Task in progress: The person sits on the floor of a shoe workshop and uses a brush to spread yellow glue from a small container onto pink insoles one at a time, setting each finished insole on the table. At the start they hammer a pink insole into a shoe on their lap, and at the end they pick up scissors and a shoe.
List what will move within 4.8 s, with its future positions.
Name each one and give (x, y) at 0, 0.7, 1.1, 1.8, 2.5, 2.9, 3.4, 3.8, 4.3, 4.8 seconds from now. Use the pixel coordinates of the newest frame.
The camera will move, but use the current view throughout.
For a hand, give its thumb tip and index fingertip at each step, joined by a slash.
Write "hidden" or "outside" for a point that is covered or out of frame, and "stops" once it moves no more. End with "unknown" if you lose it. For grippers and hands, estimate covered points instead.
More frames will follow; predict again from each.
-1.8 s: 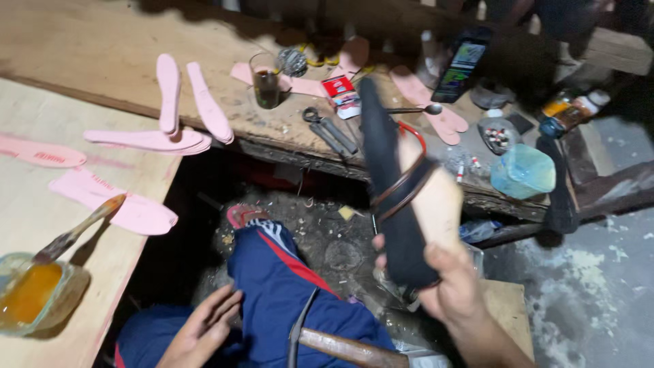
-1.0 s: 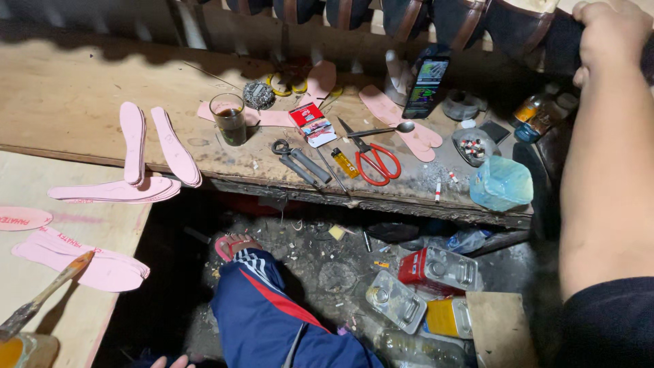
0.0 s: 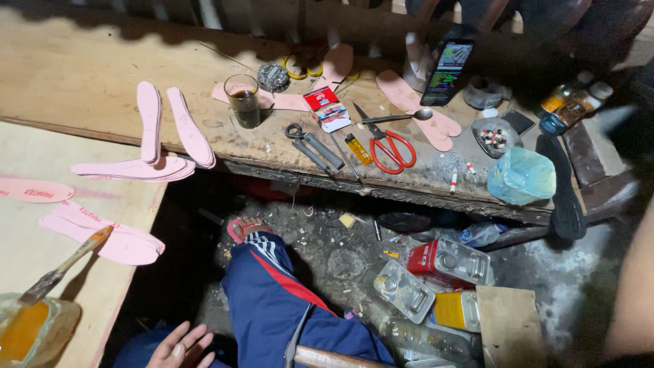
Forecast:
black shoe with brown strap on a last: hidden (250, 290) (191, 332) (208, 327) (191, 327) (187, 337) (197, 332) (198, 332) (198, 333) (204, 328)
single pink insole: (33, 190) (33, 190) (33, 190) (6, 181) (17, 149) (212, 282) (205, 321) (206, 321) stops
left hand: (183, 332)/(193, 311) (216, 367)/(180, 320) outside/(146, 353) (195, 362)/(189, 351) outside/(157, 363) outside/(128, 361) outside/(138, 365) outside/(140, 364) outside/(143, 364) outside
right hand: (623, 103)/(643, 71) (299, 258)/(291, 246) (221, 245)/(221, 237) (58, 200)/(62, 188) (97, 165)/(92, 162) (249, 239)/(245, 235) (253, 267)/(249, 262) (251, 267)/(248, 262) (247, 271)/(245, 265) (262, 269)/(268, 268)

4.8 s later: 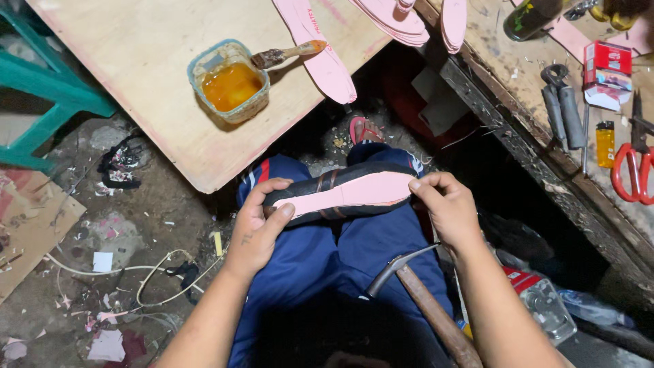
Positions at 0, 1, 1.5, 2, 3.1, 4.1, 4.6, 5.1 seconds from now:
black shoe with brown strap on a last: (342, 194) (329, 193) (353, 189) (353, 187) (353, 188) (349, 187) (348, 184) (353, 186)
single pink insole: (347, 193) (322, 198) (359, 187) (367, 182) (368, 184) (349, 180) (350, 179) (356, 186)
wooden-handled hammer: (421, 294) (421, 294) (421, 294) (490, 230) (472, 185) (388, 203) (380, 200) (353, 201)
left hand: (290, 208)/(287, 187) (320, 208)/(303, 185) (320, 200)/(301, 181) (321, 190)/(306, 174) (320, 192)/(305, 174) (309, 181)/(298, 175) (305, 177)/(294, 171) (305, 186)/(297, 171)
right hand: (415, 185)/(417, 188) (340, 213)/(350, 172) (407, 203)/(429, 167) (458, 254)/(465, 247) (432, 210)/(447, 201) (377, 233)/(387, 204) (375, 224)/(390, 201) (359, 233)/(363, 197)

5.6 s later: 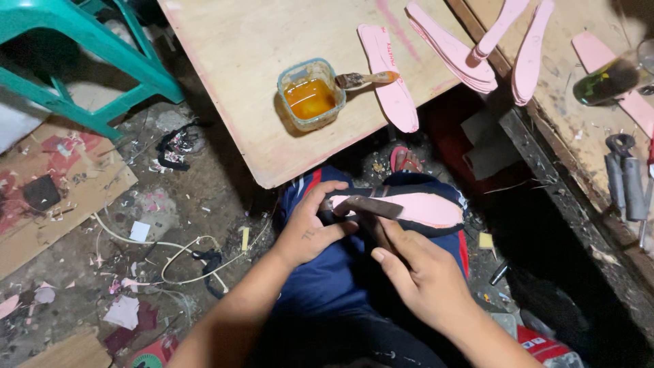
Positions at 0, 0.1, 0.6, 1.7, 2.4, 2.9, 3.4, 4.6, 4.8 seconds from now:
black shoe with brown strap on a last: (393, 209) (392, 209) (393, 209) outside outside hidden hidden hidden hidden
single pink insole: (404, 208) (407, 208) (417, 213) hidden hidden hidden hidden hidden hidden
wooden-handled hammer: (373, 218) (395, 230) (403, 222) (539, 334) (539, 334) (539, 334) (652, 300) outside outside
left hand: (352, 229)/(343, 187) (352, 228)/(344, 187) (355, 229)/(344, 188) (394, 240)/(417, 204) unknown
right hand: (379, 256)/(383, 219) (375, 254)/(377, 221) (400, 258)/(406, 217) outside outside outside (565, 308)/(554, 309) (535, 191)/(539, 185) (414, 130)/(417, 129)

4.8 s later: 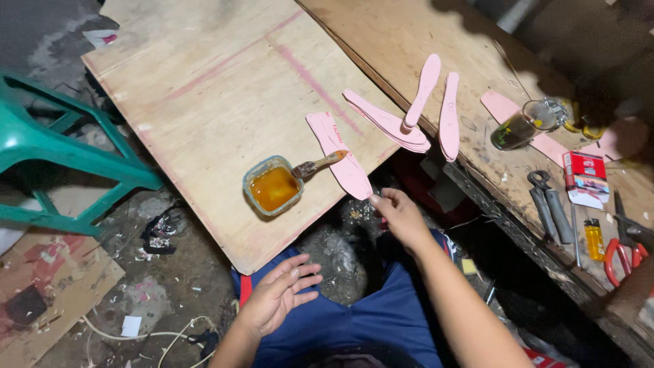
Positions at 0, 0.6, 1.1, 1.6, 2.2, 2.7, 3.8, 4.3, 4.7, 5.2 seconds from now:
stack of pink insoles: (339, 155) (377, 140) (321, 306) (305, 290) (284, 258) (291, 255) (255, 270) (243, 282) (262, 276) (255, 290)
orange-tipped glue brush: (320, 164) (320, 164) (320, 164) (320, 164) (320, 164) (320, 164) (320, 164) (340, 153) (375, 160) (306, 167)
small plastic glue container: (273, 187) (273, 187) (273, 187) (273, 187) (273, 187) (273, 187) (273, 187) (281, 176) (287, 178) (287, 178)
left hand: (294, 271)/(307, 258) (269, 280)/(282, 266) (303, 307)/(341, 294) (301, 308)/(319, 296) (299, 282)/(304, 250) (302, 288)/(304, 248) (264, 279)/(275, 261) (231, 285)/(260, 265) (251, 278)/(277, 268) (261, 307)/(255, 263)
right hand: (375, 199)/(379, 194) (394, 178)/(396, 176) (371, 252)/(362, 235) (340, 236)/(336, 221) (308, 304)/(308, 263) (330, 285)/(319, 263) (326, 227)/(318, 230) (328, 151)/(323, 159) (351, 167)/(352, 157) (301, 177)/(296, 166)

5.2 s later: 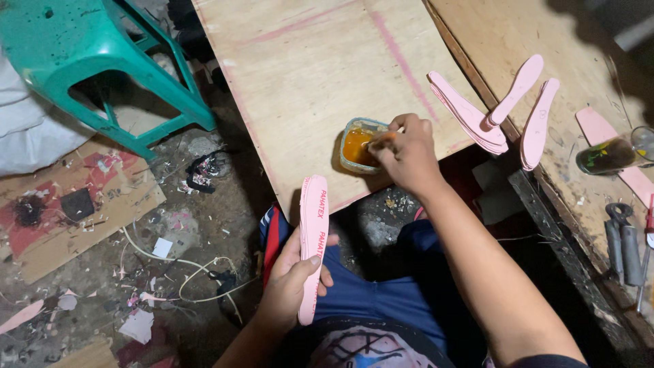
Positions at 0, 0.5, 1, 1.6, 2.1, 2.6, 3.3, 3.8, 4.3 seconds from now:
stack of pink insoles: (313, 243) (326, 239) (349, 250) (334, 244) (314, 232) (337, 222) (333, 209) (328, 200) (331, 208)
orange-tipped glue brush: (382, 141) (424, 179) (425, 219) (413, 224) (378, 144) (424, 187) (383, 251) (371, 281) (419, 248)
left hand: (316, 260)/(315, 219) (324, 263)/(325, 215) (343, 282)/(352, 228) (327, 270)/(338, 226) (311, 264)/(319, 215) (339, 261)/(342, 215) (329, 239)/(340, 204) (331, 235)/(338, 206) (337, 246)/(348, 222)
right hand: (377, 149)/(375, 138) (409, 185)/(402, 183) (391, 219)/(394, 205) (389, 221)/(391, 209) (370, 150)/(373, 137) (398, 203)/(396, 190) (358, 266)/(355, 253) (356, 294)/(348, 277) (380, 252)/(382, 236)

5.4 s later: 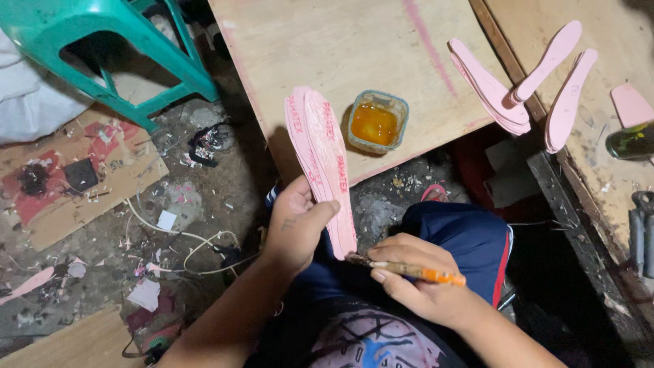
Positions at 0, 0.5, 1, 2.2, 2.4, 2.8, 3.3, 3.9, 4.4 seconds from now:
stack of pink insoles: (323, 169) (353, 204) (274, 110) (247, 118) (280, 173) (340, 223) (344, 231) (328, 219) (316, 204)
orange-tipped glue brush: (406, 269) (392, 235) (430, 212) (393, 114) (422, 111) (434, 198) (446, 194) (419, 120) (422, 116)
left hand: (337, 207)/(341, 179) (350, 243)/(366, 222) (293, 129)/(292, 115) (266, 134)/(262, 119) (286, 179)/(298, 171) (338, 240)/(348, 203) (342, 250)/(352, 208) (327, 226)/(339, 206) (321, 232)/(323, 194)
right hand: (383, 271)/(380, 255) (376, 221)/(375, 205) (401, 215)/(401, 199) (382, 124)/(383, 111) (403, 123)/(407, 108) (408, 203)/(410, 184) (410, 193)/(414, 178) (399, 133)/(402, 123) (406, 123)/(409, 108)

